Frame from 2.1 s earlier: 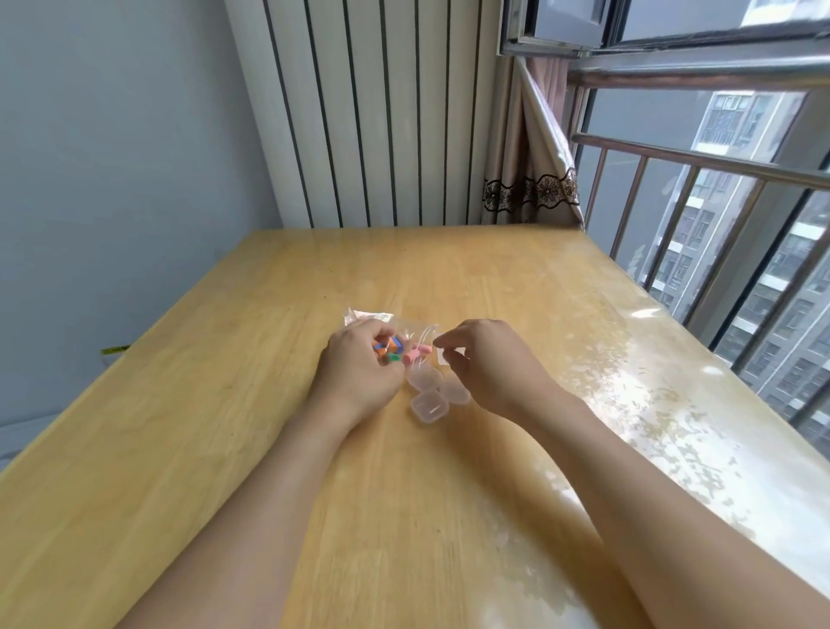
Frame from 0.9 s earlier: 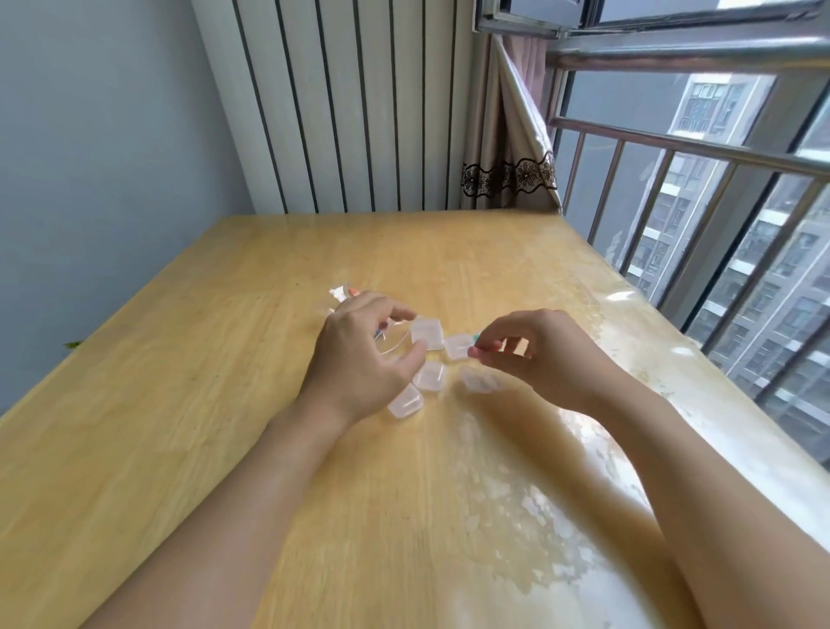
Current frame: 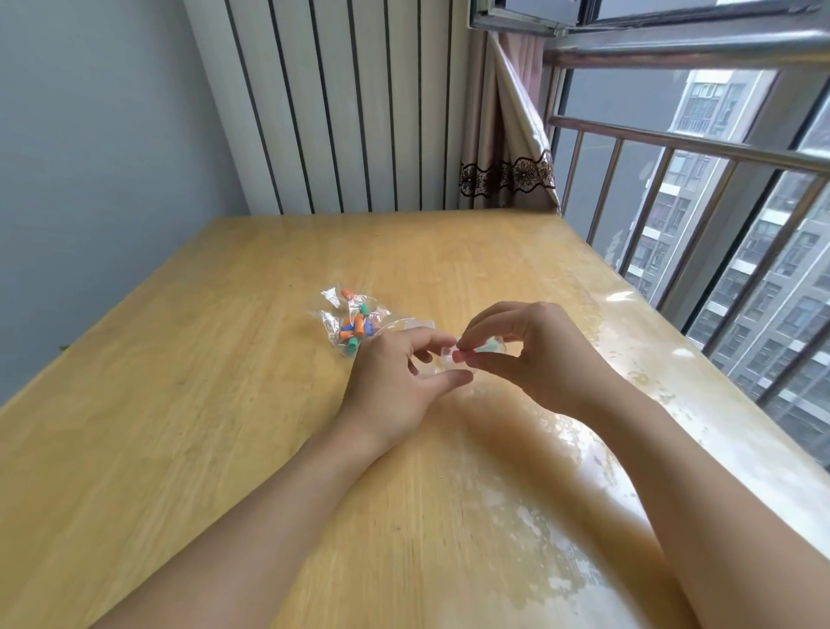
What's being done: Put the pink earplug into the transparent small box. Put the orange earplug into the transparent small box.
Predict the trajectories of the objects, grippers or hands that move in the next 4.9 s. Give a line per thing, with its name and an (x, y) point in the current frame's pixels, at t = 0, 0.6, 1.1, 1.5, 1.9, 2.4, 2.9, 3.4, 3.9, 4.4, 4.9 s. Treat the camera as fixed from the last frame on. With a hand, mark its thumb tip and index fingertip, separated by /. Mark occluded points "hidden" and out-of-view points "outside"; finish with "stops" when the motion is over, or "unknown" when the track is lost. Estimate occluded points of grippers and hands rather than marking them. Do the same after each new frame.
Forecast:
pink earplugs: (458, 355) (458, 348) (455, 343) (456, 342) (454, 352) (437, 333) (453, 346) (463, 352) (505, 346) (544, 340) (581, 335)
small transparent box: (451, 366) (453, 351) (452, 346) (456, 345) (455, 354) (436, 331) (451, 344) (462, 349) (502, 344) (542, 340) (581, 335)
small box of teal earplugs: (488, 345) (488, 345) (488, 345) (488, 345) (488, 345) (488, 345) (488, 345) (488, 345) (488, 345) (540, 337) (554, 337)
small transparent box: (453, 350) (453, 350) (453, 350) (453, 350) (453, 350) (453, 350) (453, 350) (453, 350) (453, 350) (453, 350) (457, 313)
left hand: (471, 376)/(461, 340) (461, 349)/(454, 330) (451, 344)/(442, 328) (451, 347)/(454, 327) (445, 342)/(449, 338) (428, 320)/(445, 322) (454, 337)/(436, 310) (467, 350)/(444, 311) (462, 401)/(437, 332) (433, 425)/(412, 334) (460, 365)/(425, 311)
right hand: (462, 360)/(457, 354) (462, 351)/(455, 342) (451, 337)/(456, 336) (453, 335)/(458, 323) (453, 349)/(455, 331) (452, 325)/(441, 317) (459, 340)/(449, 337) (463, 337)/(452, 355) (534, 314)/(537, 296) (507, 331)/(508, 311) (457, 307)/(449, 301)

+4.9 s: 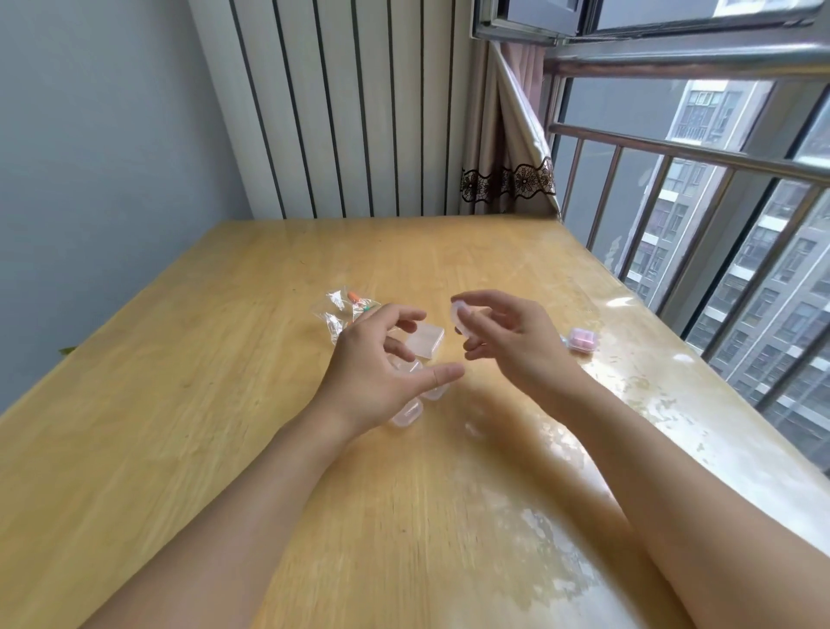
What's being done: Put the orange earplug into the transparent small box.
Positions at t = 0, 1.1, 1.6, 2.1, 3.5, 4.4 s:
clear plastic bag of colorful earplugs: (350, 313) (350, 313) (350, 313) (357, 322) (372, 330) (377, 329)
small transparent box: (462, 318) (456, 362) (479, 372) (474, 380) stops
left hand: (465, 369)/(430, 316) (438, 350)/(448, 368) (445, 365)/(439, 359) (354, 341)/(347, 311) (380, 354)/(381, 330) (368, 350)/(374, 326)
right hand: (461, 311)/(453, 306) (475, 354)/(450, 352) (487, 369)/(478, 369) (469, 330)/(462, 327) (391, 328)/(383, 316) (399, 347)/(403, 342)

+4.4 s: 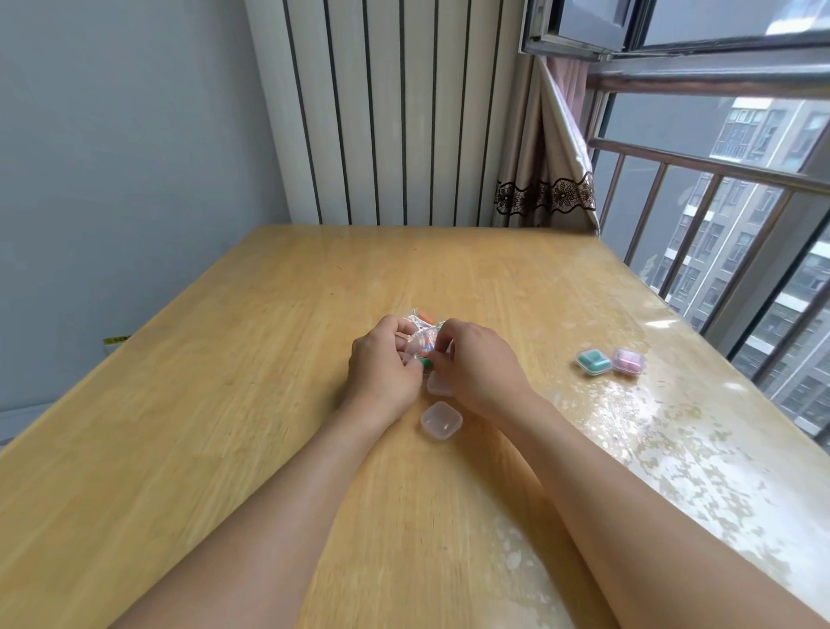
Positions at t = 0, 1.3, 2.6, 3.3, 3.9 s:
small transparent box: (517, 397) (517, 397) (517, 397) (488, 364) (493, 365)
orange earplugs: hidden (422, 342) (510, 363) (495, 380) (490, 366)
left hand: (406, 358)/(413, 335) (399, 349)/(398, 335) (495, 383)/(496, 338) (489, 347)/(481, 330) (484, 345)/(485, 339)
right hand: (437, 357)/(442, 353) (426, 346)/(423, 344) (510, 363)/(509, 371) (496, 380)/(494, 385) (494, 363)/(491, 363)

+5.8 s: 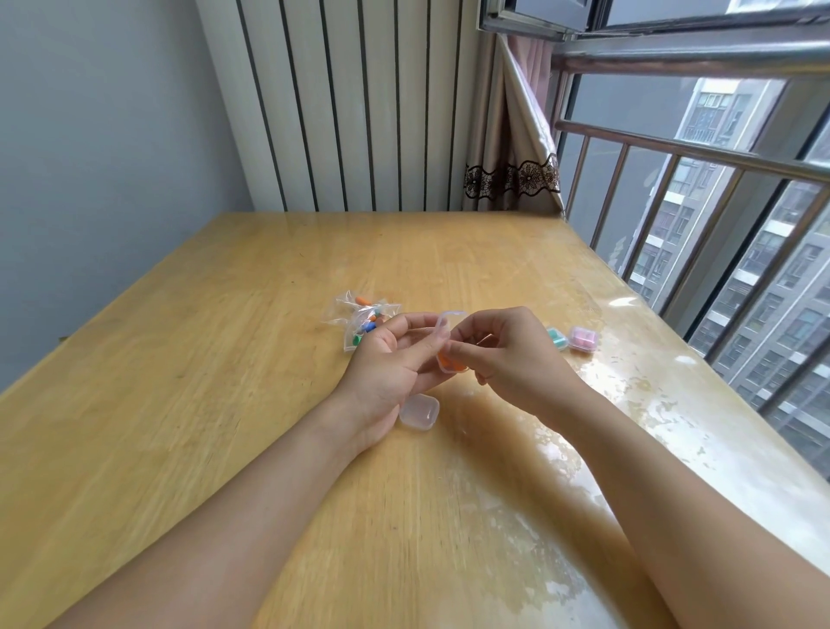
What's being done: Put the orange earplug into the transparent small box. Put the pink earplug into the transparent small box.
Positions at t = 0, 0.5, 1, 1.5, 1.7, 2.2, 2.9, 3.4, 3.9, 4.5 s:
small transparent box: (451, 354) (442, 353) (438, 351) (442, 344) (444, 342) (437, 340) (487, 318) (509, 334) (512, 333) hidden
orange earplugs: (451, 359) (444, 352) (442, 354) (447, 347) (450, 345) (443, 342) (487, 319) (509, 334) (512, 333) hidden
square transparent box: (432, 335) (432, 335) (432, 335) (432, 335) (432, 335) (432, 335) (432, 335) (432, 335) (432, 335) (438, 316)
left hand: (447, 329)/(447, 325) (441, 345)/(439, 327) (442, 338)/(440, 325) (447, 338)/(453, 329) (449, 338)/(462, 338) (448, 331)/(442, 323) (416, 331)/(422, 306) (420, 377)/(425, 330) (380, 353)/(400, 330) (435, 339)/(430, 291)
right hand: (444, 346)/(451, 358) (455, 354)/(454, 349) (448, 384)/(446, 299) (442, 365)/(439, 308) (441, 361)/(436, 327) (435, 364)/(430, 323) (495, 328)/(488, 318) (505, 326)/(513, 330) (436, 359)/(410, 320) (436, 350)/(443, 283)

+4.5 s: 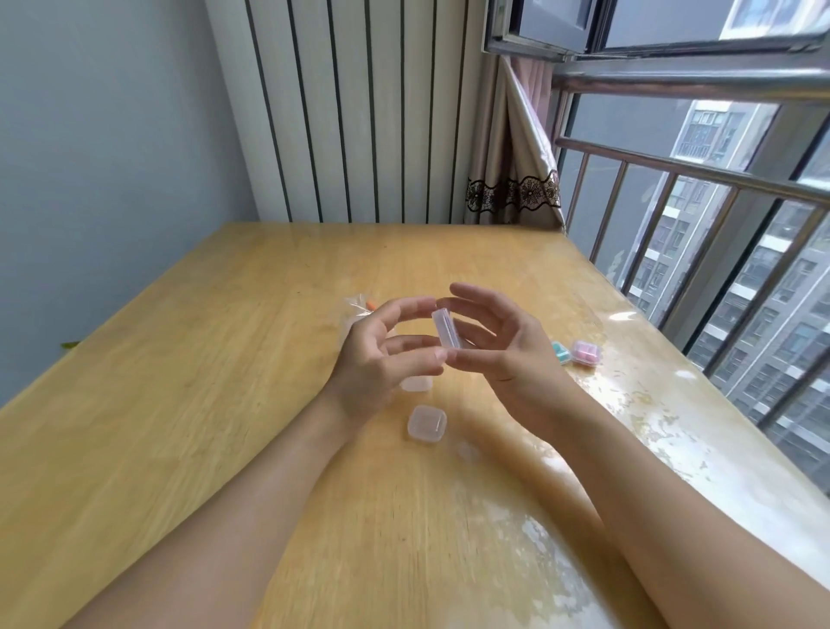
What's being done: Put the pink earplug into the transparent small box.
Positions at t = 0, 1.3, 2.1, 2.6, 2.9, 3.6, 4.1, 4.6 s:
square transparent box: (446, 329) (451, 339) (444, 347) (440, 351) (443, 346) (441, 335) (433, 337) (431, 335)
left hand: (444, 352)/(438, 304) (450, 348)/(449, 318) (421, 343)/(434, 331) (447, 376)/(440, 320) (448, 377)/(446, 317) (441, 333)/(432, 321) (451, 329)/(429, 320) (429, 331)/(422, 323)
right hand: (444, 362)/(450, 296) (454, 344)/(460, 311) (469, 336)/(449, 323) (462, 367)/(443, 339) (460, 365)/(440, 330) (447, 344)/(461, 334) (446, 344)/(456, 338) (447, 339)/(451, 325)

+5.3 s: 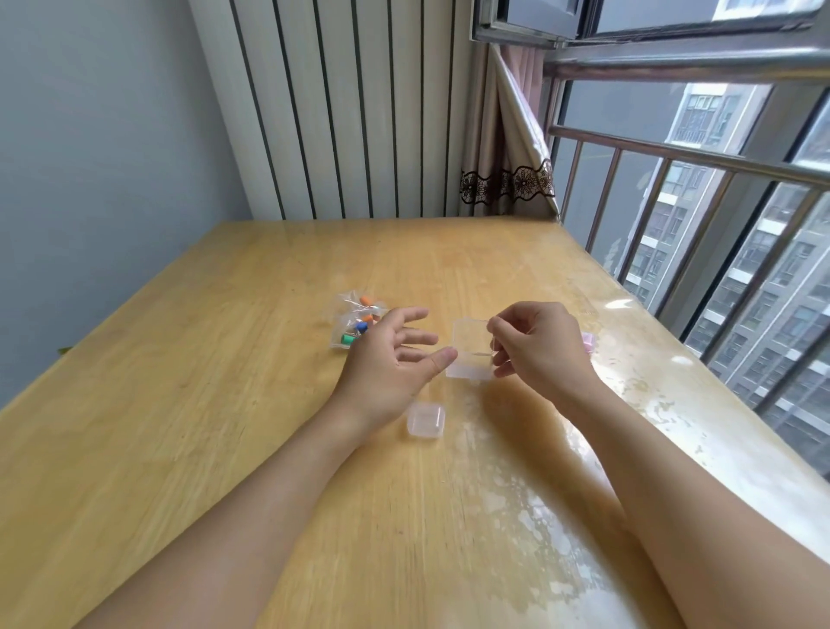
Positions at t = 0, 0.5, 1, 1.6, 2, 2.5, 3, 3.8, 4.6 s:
clear plastic bag of colorful earplugs: (359, 320) (364, 320) (383, 330) (399, 331) (405, 336) (408, 337) (407, 337) (395, 353) (396, 352)
square transparent box: (471, 357) (456, 367) stops
left hand: (453, 350)/(427, 308) (353, 330)/(350, 327) (384, 335)/(376, 346) (399, 348)/(407, 297) (392, 332)/(395, 304) (403, 341)/(402, 324) (401, 342)/(398, 312) (372, 330)/(391, 332) (380, 330)/(384, 354)
right hand: (502, 326)/(494, 339) (446, 334)/(437, 328) (399, 352)/(395, 332) (415, 346)/(402, 342) (437, 351)/(411, 346) (430, 344)/(418, 338) (431, 346)/(409, 339) (419, 351)/(406, 358) (405, 358)/(399, 340)

